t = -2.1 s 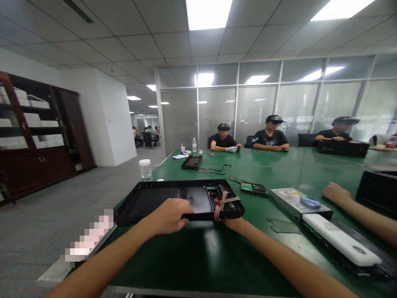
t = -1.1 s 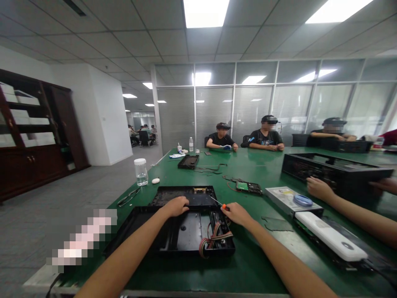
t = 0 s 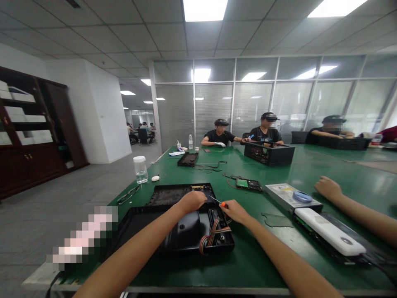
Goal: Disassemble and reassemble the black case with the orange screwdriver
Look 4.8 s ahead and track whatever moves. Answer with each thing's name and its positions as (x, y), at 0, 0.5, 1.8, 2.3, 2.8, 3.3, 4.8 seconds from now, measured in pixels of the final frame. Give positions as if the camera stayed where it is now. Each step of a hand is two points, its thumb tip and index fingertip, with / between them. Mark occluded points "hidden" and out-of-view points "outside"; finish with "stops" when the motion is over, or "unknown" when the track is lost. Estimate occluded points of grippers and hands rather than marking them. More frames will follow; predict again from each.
orange-handled screwdriver: (221, 204) (221, 204) (225, 200) (225, 200) (228, 198) (227, 198) (231, 191)
left hand: (205, 203)/(205, 204) (208, 211)/(211, 213) (208, 210)/(212, 210) (210, 209)/(212, 212) (210, 208)/(212, 209) (210, 208)/(211, 208) (209, 212)/(212, 213)
right hand: (220, 206)/(223, 213) (218, 206)/(223, 215) (221, 201)/(226, 211) (222, 201)/(226, 210) (223, 199)/(229, 207) (223, 199)/(228, 208) (233, 198)/(233, 192)

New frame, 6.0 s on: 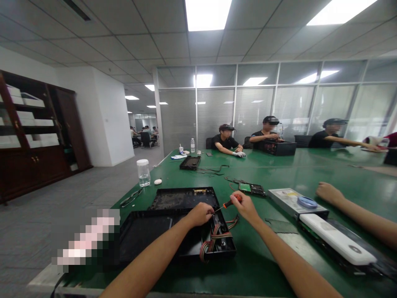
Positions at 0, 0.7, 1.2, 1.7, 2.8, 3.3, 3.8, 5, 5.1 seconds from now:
black case half with colored cables: (176, 237) (176, 237) (176, 237) (176, 237) (175, 236) hidden hidden (182, 202) (182, 202)
black case cover with gold connector: (184, 199) (184, 199) (184, 199) (184, 199) (185, 199) (186, 199) (182, 208) (178, 240) (178, 240)
orange-handled screwdriver: (226, 204) (214, 201) (214, 204) (217, 204) (231, 269) hidden hidden (235, 208) (235, 209)
left hand: (211, 216)/(215, 216) (210, 216)/(214, 218) (211, 217)/(214, 218) (211, 216)/(214, 217) (193, 206)/(185, 209) (189, 210)/(190, 209) (188, 232)/(189, 229) (216, 226)/(217, 224) (217, 226)/(217, 224)
right hand: (232, 197)/(232, 200) (214, 190)/(212, 185) (208, 190)/(218, 190) (219, 192)/(226, 195) (234, 261)/(226, 254) unknown

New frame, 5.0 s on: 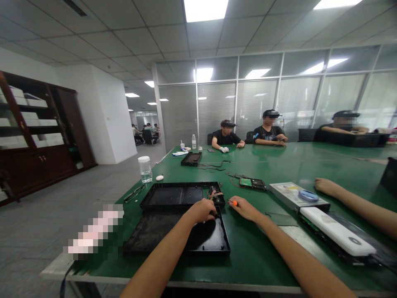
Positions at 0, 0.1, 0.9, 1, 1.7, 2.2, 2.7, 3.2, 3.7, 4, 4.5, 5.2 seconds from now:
orange-handled screwdriver: (234, 203) (234, 204) (234, 204) (233, 203) (231, 190) (233, 203) (231, 204) (218, 203) (219, 202) (224, 200) (236, 182) (227, 267)
left hand: (215, 220)/(216, 218) (215, 221)/(216, 218) (217, 214)/(217, 215) (217, 213)/(217, 215) (215, 215)/(218, 216) (216, 216)/(218, 211) (216, 216)/(219, 216) (215, 216)/(216, 215) (215, 216)/(216, 215) (215, 216)/(218, 214) (217, 222)/(219, 223) (189, 207)/(187, 202)
right hand: (231, 205)/(231, 209) (231, 205)/(231, 208) (230, 205)/(231, 209) (230, 205)/(231, 209) (235, 200)/(236, 196) (240, 191)/(240, 197) (238, 194)/(238, 200) (213, 195)/(221, 196) (217, 192)/(221, 189) (226, 187)/(231, 194) (245, 185)/(243, 190) (235, 262)/(226, 259)

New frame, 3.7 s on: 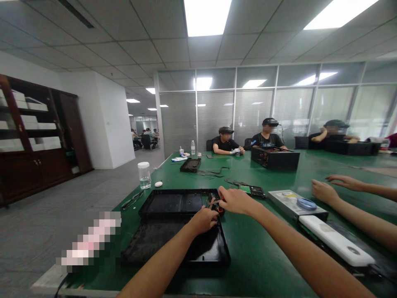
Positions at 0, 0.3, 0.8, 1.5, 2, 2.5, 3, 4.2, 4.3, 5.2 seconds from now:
black case half with colored cables: (182, 204) (182, 204) (182, 204) (181, 204) (181, 199) (178, 221) (178, 236) stops
black case cover with gold connector: (177, 241) (177, 241) (177, 241) (175, 241) (181, 233) (187, 200) stops
orange-handled screwdriver: (220, 209) (225, 207) (236, 189) (229, 276) (229, 254) (231, 227) (232, 207) (240, 210) (243, 211) (226, 208)
left hand: (216, 224)/(217, 222) (216, 224)/(219, 221) (217, 229)/(220, 231) (190, 214)/(187, 208) (185, 208)/(185, 204) (178, 245)/(177, 242) (187, 241)/(182, 240) (194, 213)/(196, 210) (194, 212)/(197, 209) (201, 208)/(202, 208)
right hand: (218, 199)/(221, 196) (226, 194)/(231, 201) (244, 192)/(243, 197) (237, 271)/(228, 268) (235, 255)/(230, 251) (227, 211)/(221, 204) (228, 206)/(225, 207) (238, 221)/(242, 223) (242, 223)/(247, 225) (224, 213)/(226, 217)

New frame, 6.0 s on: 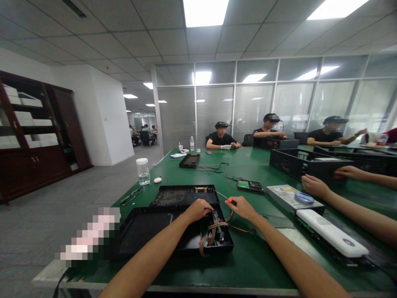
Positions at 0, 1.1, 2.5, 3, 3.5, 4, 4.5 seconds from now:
orange-handled screwdriver: (230, 200) (228, 191) (215, 198) (211, 201) (213, 201) (215, 202) (236, 198)
right hand: (226, 202)/(230, 208) (234, 201)/(231, 193) (216, 192)/(216, 190) (210, 195)/(211, 193) (208, 193)/(219, 192) (214, 192)/(224, 194) (244, 189)/(244, 197)

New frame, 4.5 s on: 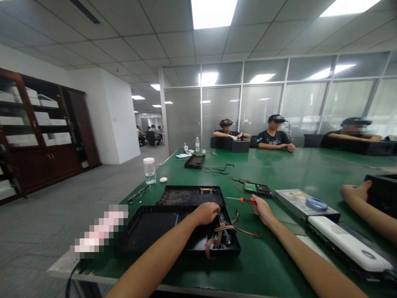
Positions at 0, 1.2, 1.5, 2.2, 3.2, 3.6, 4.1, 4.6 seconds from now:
black case half with colored cables: (181, 232) (181, 233) (188, 240) hidden (184, 200) stops
black case cover with gold connector: (190, 196) (191, 197) (192, 198) (186, 214) (184, 237) stops
orange-handled screwdriver: (243, 199) (238, 261) (248, 274) hidden (235, 208) (236, 207) (236, 204) (236, 201)
left hand: (216, 214)/(219, 213) (199, 203)/(196, 203) (194, 210)/(195, 208) (194, 241)/(193, 241) (221, 221)/(222, 223) (224, 217)/(224, 217) (222, 219)/(225, 222) (224, 221)/(226, 223)
right hand: (252, 191)/(252, 199) (243, 263)/(240, 264) (255, 274)/(249, 271) (229, 213)/(223, 208) (232, 211)/(237, 217) (232, 209)/(237, 215) (234, 208)/(236, 210) (238, 208)/(237, 200)

